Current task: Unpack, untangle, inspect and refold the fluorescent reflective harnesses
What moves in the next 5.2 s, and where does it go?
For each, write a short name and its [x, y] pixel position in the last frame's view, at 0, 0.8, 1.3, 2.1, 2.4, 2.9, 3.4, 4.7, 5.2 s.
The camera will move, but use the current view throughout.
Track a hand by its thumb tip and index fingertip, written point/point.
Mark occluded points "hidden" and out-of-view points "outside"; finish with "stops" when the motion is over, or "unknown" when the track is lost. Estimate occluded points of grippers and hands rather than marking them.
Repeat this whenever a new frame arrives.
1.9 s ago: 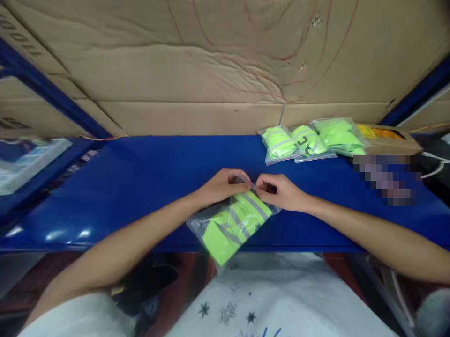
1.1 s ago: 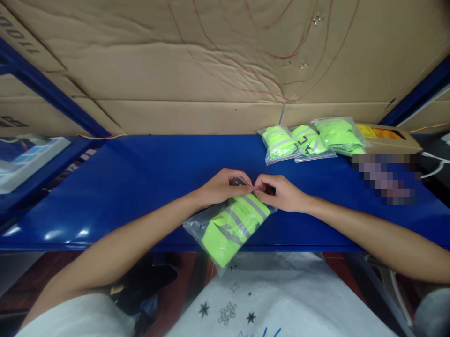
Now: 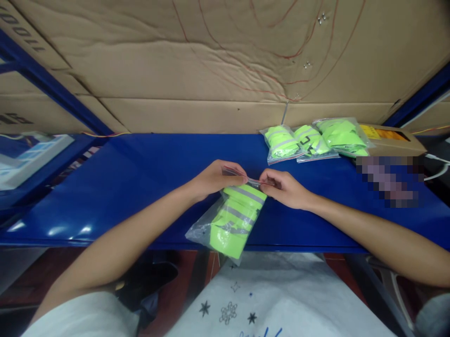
zip bag with neatly folded harness: [229, 219] [229, 213] [230, 211] [230, 212] [231, 212] [231, 215] [233, 219] [241, 215] [246, 210]
left hand: [251, 181]/[247, 181] [249, 179]/[246, 179] [248, 176]/[243, 175] [249, 177]/[244, 177] [249, 178]/[245, 179] [252, 181]/[247, 181] [252, 184]/[249, 184] [255, 181]/[258, 177] [256, 186]/[260, 180]
right hand: [259, 188]/[263, 190] [258, 183]/[264, 185] [262, 179]/[266, 179] [263, 182]/[265, 181] [263, 183]/[267, 183] [262, 186]/[265, 185] [261, 189]/[264, 189] [256, 180]/[262, 184] [257, 175]/[260, 180]

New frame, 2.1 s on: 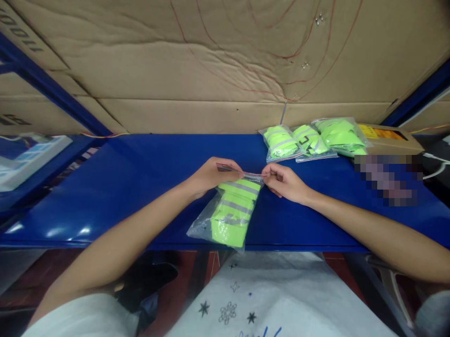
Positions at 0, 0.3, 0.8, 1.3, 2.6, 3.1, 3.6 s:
zip bag with neatly folded harness: [229, 212] [230, 212] [231, 215] [232, 219] [240, 215] [246, 209] [247, 179]
left hand: [248, 177]/[243, 177] [248, 178]/[245, 178] [251, 181]/[247, 181] [251, 184]/[248, 184] [254, 180]/[257, 176] [255, 185]/[259, 179] [242, 181]/[244, 163]
right hand: [262, 181]/[265, 180] [262, 183]/[266, 183] [261, 186]/[264, 185] [260, 189]/[264, 189] [256, 180]/[261, 183] [256, 175]/[259, 180] [270, 155]/[268, 157]

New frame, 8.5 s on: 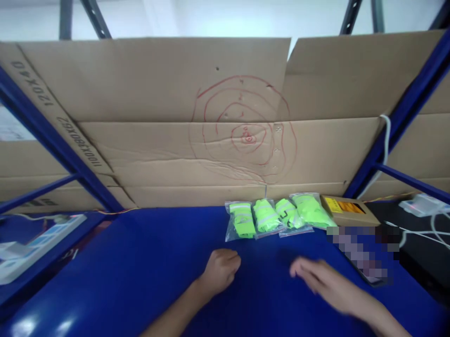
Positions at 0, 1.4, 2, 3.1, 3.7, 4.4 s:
large zip bag with fluorescent harness: [311, 210] [311, 210] [307, 206] [284, 209] stops
clear plastic zip bag: hidden hidden hidden [310, 210] [307, 200] [257, 262]
tangled fluorescent reflective harness: hidden hidden hidden [310, 209] [306, 196] [256, 261]
left hand: [230, 262]/[232, 272] [251, 251]/[256, 235] [250, 252]/[255, 240] [250, 252]/[254, 242] [259, 248]/[260, 236] [246, 229]/[258, 236]
right hand: [296, 271]/[291, 271] [278, 253]/[274, 248] [306, 219]/[305, 203] [319, 228]/[310, 209] [323, 222]/[312, 208] [270, 258]/[272, 268]

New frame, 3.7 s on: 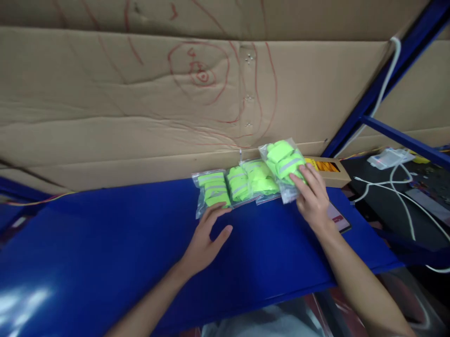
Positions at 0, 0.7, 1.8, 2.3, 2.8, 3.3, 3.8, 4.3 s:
clear plastic zip bag: [285, 167] [230, 238] [203, 256] [212, 238] [225, 220] [228, 229] [220, 238] [220, 238]
tangled fluorescent reflective harness: [285, 162] [229, 236] [205, 255] [213, 237] [224, 216] [227, 227] [220, 233] [220, 233]
left hand: [230, 225]/[232, 211] [214, 207]/[231, 210] [167, 261]/[162, 249] [187, 223]/[184, 220] [199, 205]/[195, 211] [219, 238]/[220, 239] [235, 250]/[230, 257] [242, 254]/[229, 259]
right hand: [301, 189]/[290, 177] [243, 232]/[246, 239] [250, 266]/[242, 269] [245, 269]/[244, 250] [246, 230]/[247, 237] [250, 222]/[253, 222] [239, 247]/[244, 252] [235, 252]/[243, 257]

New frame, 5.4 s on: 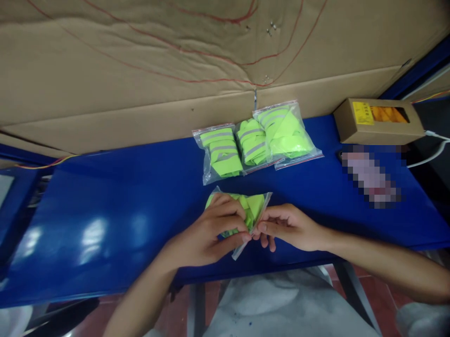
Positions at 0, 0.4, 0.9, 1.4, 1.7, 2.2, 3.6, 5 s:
clear plastic zip bag: [239, 213] [234, 213] [231, 209] [230, 210] [230, 211] [228, 211] [232, 215] [216, 215]
tangled fluorescent reflective harness: [240, 208] [234, 206] [230, 204] [230, 204] [230, 204] [228, 206] [231, 209] [214, 209]
left hand: [249, 236]/[247, 241] [250, 230]/[248, 233] [250, 226]/[247, 228] [249, 223]/[249, 229] [250, 224]/[250, 230] [250, 228]/[247, 233] [255, 227]/[251, 234] [249, 228]/[244, 234]
right hand: [257, 229]/[255, 237] [253, 230]/[259, 229] [253, 228]/[256, 227] [250, 235]/[256, 232] [251, 224]/[261, 227] [252, 227]/[261, 229] [256, 226]/[261, 233] [247, 236]/[255, 231]

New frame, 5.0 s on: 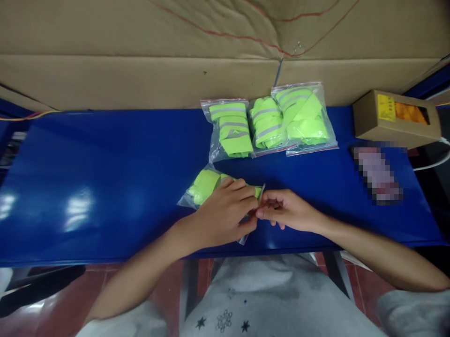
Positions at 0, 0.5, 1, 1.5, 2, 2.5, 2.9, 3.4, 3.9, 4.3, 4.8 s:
clear plastic zip bag: [222, 195] [241, 195] [243, 191] [238, 186] [235, 189] [246, 186] [258, 188] [264, 180] [228, 158] [163, 122] [154, 135]
tangled fluorescent reflective harness: [220, 188] [240, 188] [243, 189] [237, 184] [235, 187] [252, 183] [261, 188] [273, 179] [307, 155] [299, 159] [276, 175]
left hand: [257, 211]/[250, 216] [254, 195]/[249, 205] [248, 185]/[240, 193] [245, 180]/[241, 189] [261, 210]/[258, 215] [255, 201]/[256, 196] [253, 187]/[246, 177] [249, 176]/[244, 175] [205, 140]/[200, 150] [123, 109]/[125, 119] [148, 127]/[135, 119]
right hand: [254, 218]/[260, 215] [266, 204]/[269, 206] [264, 198]/[281, 205] [273, 191]/[269, 208] [255, 206]/[256, 205] [267, 196]/[264, 187] [268, 203]/[271, 179] [286, 186]/[291, 168] [326, 158]/[334, 153] [322, 161]/[326, 157] [295, 170]/[299, 170]

